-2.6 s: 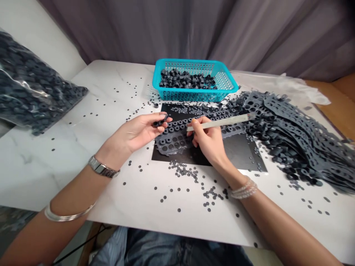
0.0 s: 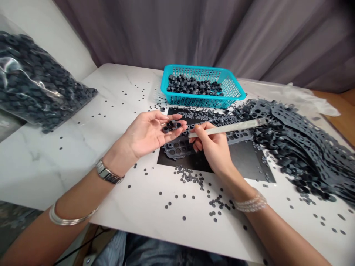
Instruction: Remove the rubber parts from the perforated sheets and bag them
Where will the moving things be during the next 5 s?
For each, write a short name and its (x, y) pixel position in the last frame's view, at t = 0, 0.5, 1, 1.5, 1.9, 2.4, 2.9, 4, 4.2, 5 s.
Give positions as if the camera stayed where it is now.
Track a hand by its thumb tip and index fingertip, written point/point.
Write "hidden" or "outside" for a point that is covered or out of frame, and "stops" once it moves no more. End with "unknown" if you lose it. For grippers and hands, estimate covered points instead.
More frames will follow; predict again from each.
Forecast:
long flat metal tool: (226, 129) (210, 135) (203, 136) (203, 134) (241, 126) (245, 125) (251, 125) (302, 124) (280, 124) (296, 127)
perforated dark rubber sheet: (207, 137) (205, 136) (207, 134) (205, 136) (207, 138) (207, 138) (207, 138) (174, 139) (180, 139) (184, 141)
handful of black rubber parts: (171, 126) (163, 122) (155, 117) (146, 113) (166, 124) (167, 120) hidden hidden hidden hidden
left hand: (170, 119)/(176, 116) (173, 130)/(177, 132) (170, 143)/(168, 147) (168, 119)/(168, 120) (172, 119)/(176, 115) (169, 111)/(171, 110) (211, 42)/(205, 48) (124, 150)/(142, 146) (188, 132)/(189, 132) (223, 130)/(217, 124)
right hand: (196, 124)/(195, 135) (179, 135)/(183, 147) (177, 139)/(180, 148) (178, 137)/(180, 148) (207, 120)/(207, 128) (212, 118)/(210, 126) (225, 114)/(219, 125) (267, 113)/(260, 119) (250, 118)/(245, 124) (261, 115)/(255, 124)

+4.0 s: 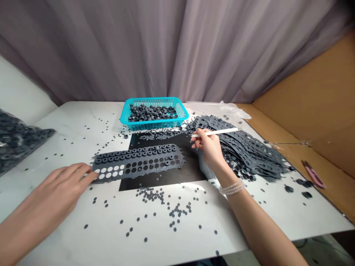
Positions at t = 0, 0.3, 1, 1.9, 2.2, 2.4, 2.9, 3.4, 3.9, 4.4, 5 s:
long flat metal tool: (216, 132) (206, 134) (212, 135) (202, 139) (218, 134) (228, 130) (195, 138) (193, 138) (196, 136) (211, 134) (194, 138)
single black rubber part: hidden hidden (166, 141) (174, 140) hidden hidden hidden hidden hidden hidden hidden
left hand: (82, 187)/(105, 177) (143, 154)/(148, 153) (169, 146)/(165, 142) (174, 148)/(174, 141) (168, 145)/(169, 142) (169, 147)/(173, 145) (175, 148)/(176, 147) (175, 145)/(175, 147) (169, 135)/(168, 136) (169, 137)/(172, 135) (168, 141)/(171, 141)
right hand: (197, 128)/(195, 133) (188, 133)/(187, 138) (192, 131)/(191, 137) (186, 132)/(186, 136) unknown

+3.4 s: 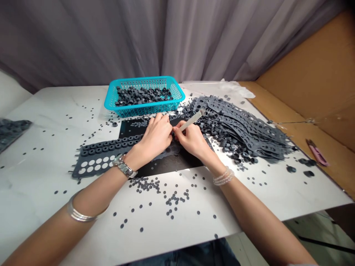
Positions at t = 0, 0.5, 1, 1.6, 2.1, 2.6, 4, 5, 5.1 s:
long flat metal tool: (190, 122) (193, 120) (211, 116) (191, 121) (186, 124) (189, 122) (185, 119) (203, 117) (202, 117)
perforated dark rubber sheet: (128, 152) (130, 150) (129, 151) (129, 151) (128, 151) (131, 151) (132, 152) (136, 149) (136, 149)
handful of black rubber parts: hidden hidden (165, 122) hidden hidden hidden hidden (155, 123) (157, 123)
left hand: (171, 131)/(170, 133) (162, 120)/(162, 121) (162, 122)/(165, 120) (162, 126)/(165, 126) (166, 135)/(166, 134) (155, 116)/(154, 117) (167, 128)/(168, 131) (156, 117)/(160, 114) (155, 116)/(160, 113)
right hand: (175, 127)/(176, 135) (176, 125)/(178, 133) (189, 114)/(188, 122) (172, 127)/(174, 135) (170, 129)/(171, 136) (172, 126)/(173, 134) (172, 125)/(172, 131) (182, 115)/(182, 121) (180, 116)/(180, 122)

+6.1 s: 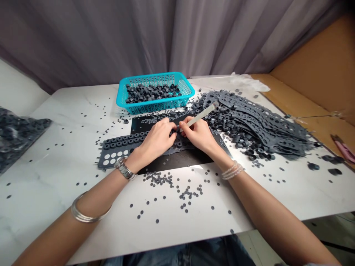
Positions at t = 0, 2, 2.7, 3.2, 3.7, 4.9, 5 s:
long flat metal tool: (199, 116) (232, 111) (197, 114) stops
left hand: (176, 131)/(178, 131) (141, 37)/(150, 59) (176, 126)/(177, 124) (177, 124)/(174, 127) (164, 109)/(164, 109) (172, 128)/(176, 127) (172, 131)/(176, 129)
right hand: (182, 123)/(183, 131) (208, 104)/(202, 113) (182, 119)/(182, 127) (181, 120)/(180, 127) (181, 118)/(181, 125) (179, 122)/(180, 130) (179, 122)/(180, 131)

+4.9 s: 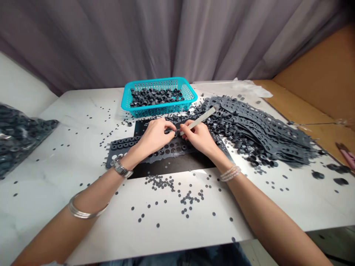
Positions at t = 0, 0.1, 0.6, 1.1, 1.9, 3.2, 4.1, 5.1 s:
long flat metal tool: (200, 120) (199, 119) (194, 118) (211, 115) (198, 118) (210, 115) (196, 120) (205, 116)
perforated dark rubber sheet: (154, 149) (154, 148) (154, 147) (157, 146) (157, 147) (162, 143) (160, 144) (164, 144)
left hand: (174, 132)/(178, 131) (174, 134)/(178, 133) (177, 133)/(177, 138) (167, 120)/(168, 119) (176, 125)/(178, 126) (169, 116)/(171, 111) (177, 135)/(179, 132) (167, 114)/(167, 113)
right hand: (182, 126)/(182, 134) (182, 126)/(183, 135) (180, 126)/(182, 134) (190, 117)/(189, 125) (183, 121)/(184, 130) (193, 116)/(190, 124) (182, 125)/(182, 133) (189, 120)/(187, 128)

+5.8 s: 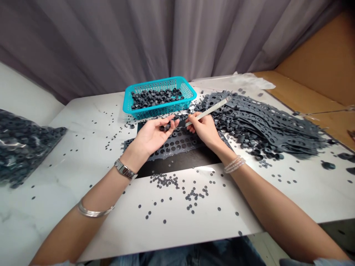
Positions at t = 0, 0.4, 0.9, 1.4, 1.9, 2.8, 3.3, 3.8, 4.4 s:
long flat metal tool: (207, 112) (200, 113) (196, 114) (203, 113) (212, 111) (193, 118) (193, 117) (211, 110) (212, 109)
handful of black rubber parts: (167, 126) (164, 126) (160, 125) (156, 125) (162, 124) hidden hidden (159, 128) (139, 87)
left hand: (168, 122)/(170, 113) (176, 120)/(177, 122) (179, 127)/(178, 129) (163, 110)/(161, 112) (167, 115)/(165, 116) (177, 134)/(177, 133) (171, 120)/(171, 122) (167, 116)/(167, 115) (147, 77)/(147, 76)
right hand: (189, 115)/(187, 123) (185, 118)/(186, 127) (183, 121)/(183, 127) (187, 116)/(186, 125) (193, 112)/(191, 120) (180, 125)/(182, 132) (181, 125)/(182, 132) (194, 114)/(192, 121) (195, 113)/(193, 120)

